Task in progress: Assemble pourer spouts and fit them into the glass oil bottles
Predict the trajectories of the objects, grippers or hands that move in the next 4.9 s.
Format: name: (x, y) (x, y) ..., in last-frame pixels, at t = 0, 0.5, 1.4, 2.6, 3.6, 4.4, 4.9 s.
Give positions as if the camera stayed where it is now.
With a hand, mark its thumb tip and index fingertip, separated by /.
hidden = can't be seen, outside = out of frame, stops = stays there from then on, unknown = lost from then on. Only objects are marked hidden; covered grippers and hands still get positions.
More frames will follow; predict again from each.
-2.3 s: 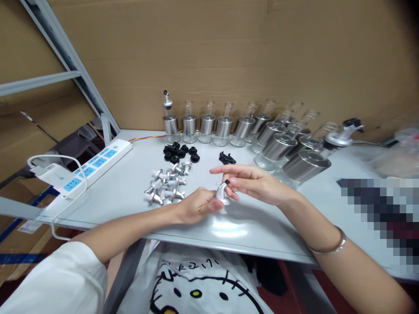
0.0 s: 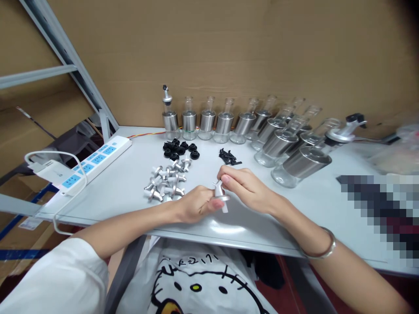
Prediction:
silver pourer spout: (221, 194) (233, 170) (231, 159) (230, 190) (229, 189) (234, 174) (222, 172)
black ribbed rubber stopper: hidden hidden (164, 139) (212, 177) (213, 177) (213, 176) (210, 171)
left hand: (224, 202)/(211, 210) (187, 142)/(186, 149) (164, 135)/(164, 139) (210, 168)/(202, 173) (212, 182)/(217, 174) (214, 185)/(209, 175) (211, 179)/(207, 169)
right hand: (219, 175)/(229, 189) (235, 154)/(233, 167) (240, 150)/(235, 154) (215, 177)/(214, 180) (217, 175)/(214, 175) (231, 162)/(240, 170) (221, 177)/(228, 171)

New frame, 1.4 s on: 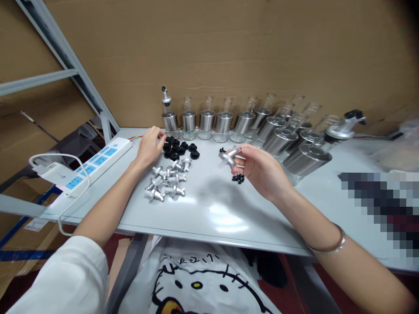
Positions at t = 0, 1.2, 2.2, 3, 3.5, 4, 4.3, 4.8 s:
silver pourer spout: (230, 158) (229, 189) (228, 188) (232, 173) (221, 171) (220, 170) (219, 170) (218, 173)
black ribbed rubber stopper: (164, 140) (211, 176) (213, 176) (213, 175) (209, 170) stops
left hand: (164, 136)/(164, 139) (209, 168)/(202, 173) (212, 181)/(216, 173) (213, 184)/(208, 174) (210, 178)/(206, 168) (211, 174)/(207, 166) (212, 175)/(207, 167) (211, 178)/(207, 171)
right hand: (238, 149)/(234, 153) (214, 177)/(213, 179) (216, 174)/(213, 175) (229, 161)/(238, 168) (220, 176)/(227, 171) (223, 172)/(220, 172) (222, 174)/(219, 177) (217, 177)/(218, 176)

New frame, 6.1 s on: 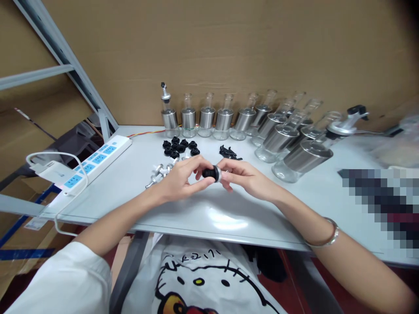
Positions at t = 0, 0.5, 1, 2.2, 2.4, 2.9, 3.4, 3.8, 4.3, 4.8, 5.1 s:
black ribbed rubber stopper: (211, 174) (216, 177) (210, 172) (216, 177) (215, 178) (217, 177) (216, 179) (214, 181) (214, 182) (213, 176) (214, 175)
left hand: (212, 178)/(211, 173) (212, 178)/(214, 171) (212, 177)/(204, 169) (221, 180)/(211, 171) (221, 181)/(210, 171) (222, 178)/(213, 170) (220, 180)/(219, 173) (215, 188)/(218, 176) (215, 190)/(219, 180) (213, 182)/(217, 171) (217, 183)/(217, 170)
right hand: (219, 173)/(218, 179) (217, 172)/(215, 181) (215, 176)/(213, 168) (216, 178)/(221, 174) (216, 179)/(220, 175) (218, 178)/(209, 175) (216, 181)/(211, 178) (215, 189)/(215, 181) (219, 191)/(219, 183) (211, 181)/(214, 177) (215, 177)/(213, 175)

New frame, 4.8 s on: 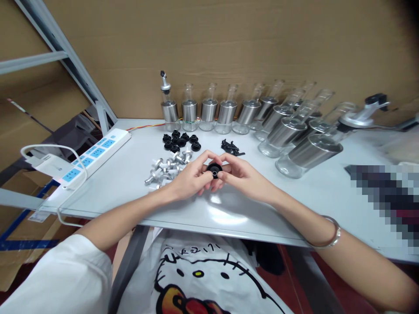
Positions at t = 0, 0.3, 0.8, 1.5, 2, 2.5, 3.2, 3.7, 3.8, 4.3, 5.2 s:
black flip-cap lever: hidden hidden hidden hidden (239, 154) (240, 154) (226, 147) (221, 150) (220, 150) (220, 150) (219, 155)
left hand: (215, 177)/(219, 166) (219, 178)/(219, 164) (219, 182)/(221, 168) (224, 176)/(221, 158) (217, 173)/(219, 161) (221, 176)/(227, 166) (221, 180)/(213, 136) (222, 182)/(217, 138) (222, 181)/(218, 138) (222, 179)/(220, 141) (225, 181)/(221, 149)
right hand: (213, 176)/(215, 171) (217, 172)/(215, 169) (215, 180)/(221, 171) (220, 171)/(226, 162) (243, 145)/(237, 147) (249, 153)/(243, 154) (238, 150)/(238, 152) (236, 152)/(232, 158) (235, 153)/(231, 160) (229, 160)/(226, 160) (220, 172)/(229, 168)

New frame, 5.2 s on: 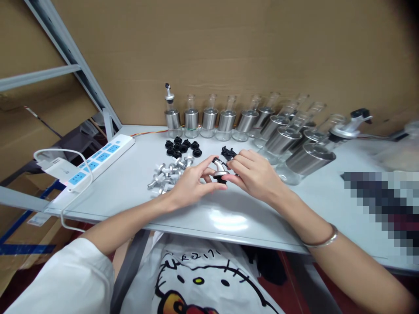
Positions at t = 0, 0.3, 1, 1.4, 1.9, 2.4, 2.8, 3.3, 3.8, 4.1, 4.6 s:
silver pourer spout: (220, 169) (219, 172) (221, 176) (224, 180) (231, 175) (224, 174) (234, 180) (239, 186) (241, 187) (241, 187) (245, 189)
black ribbed rubber stopper: (220, 180) (221, 182) (217, 182) (219, 184) (225, 178) (218, 172) (227, 178) (232, 184) (233, 185) (233, 185) (237, 187)
black flip-cap lever: (219, 161) (216, 165) (227, 165) (230, 167) (242, 161) hidden hidden hidden hidden hidden hidden
left hand: (225, 186)/(221, 156) (228, 190)/(225, 157) (219, 185)/(230, 158) (220, 186)/(227, 179) (228, 187)/(223, 187) (215, 166)/(210, 183) (222, 176)/(216, 188) (226, 184)/(219, 193) (228, 185)/(220, 196) (228, 188)/(221, 196) (225, 180)/(219, 191)
right hand: (220, 178)/(229, 174) (221, 177)/(229, 181) (222, 172)/(229, 175) (222, 169)/(229, 175) (234, 162)/(237, 170) (218, 181)/(225, 176) (221, 184)/(221, 177) (224, 189)/(224, 185) (226, 191)/(226, 189) (226, 190)/(225, 189) (223, 187)/(230, 192)

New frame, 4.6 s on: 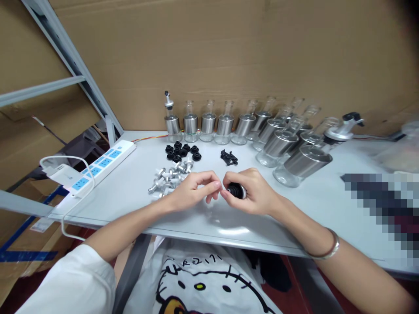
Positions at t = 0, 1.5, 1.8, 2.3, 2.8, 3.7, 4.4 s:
silver pourer spout: (242, 192) (242, 154) (241, 160) (252, 154) (249, 144) (230, 145) (228, 148)
black ribbed rubber stopper: (235, 190) (232, 154) (234, 164) (245, 163) (241, 152) (227, 160) (226, 161)
black flip-cap lever: hidden hidden (252, 146) (266, 136) (259, 123) (227, 132) (226, 134)
glass oil bottle with steel sleeve: (191, 125) (182, 104) (212, 171) (218, 200) (218, 196) (217, 195) (220, 198)
left hand: (223, 184)/(217, 195) (195, 102)/(162, 54) (220, 169)/(204, 117) (228, 208)/(222, 155) (229, 207)/(223, 154) (234, 220)/(215, 155) (235, 223)/(235, 202)
right hand: (221, 191)/(229, 195) (230, 159)/(233, 148) (247, 148)/(251, 138) (263, 138)/(275, 139) (257, 127)/(264, 132) (219, 179)/(225, 151) (224, 174)/(231, 152)

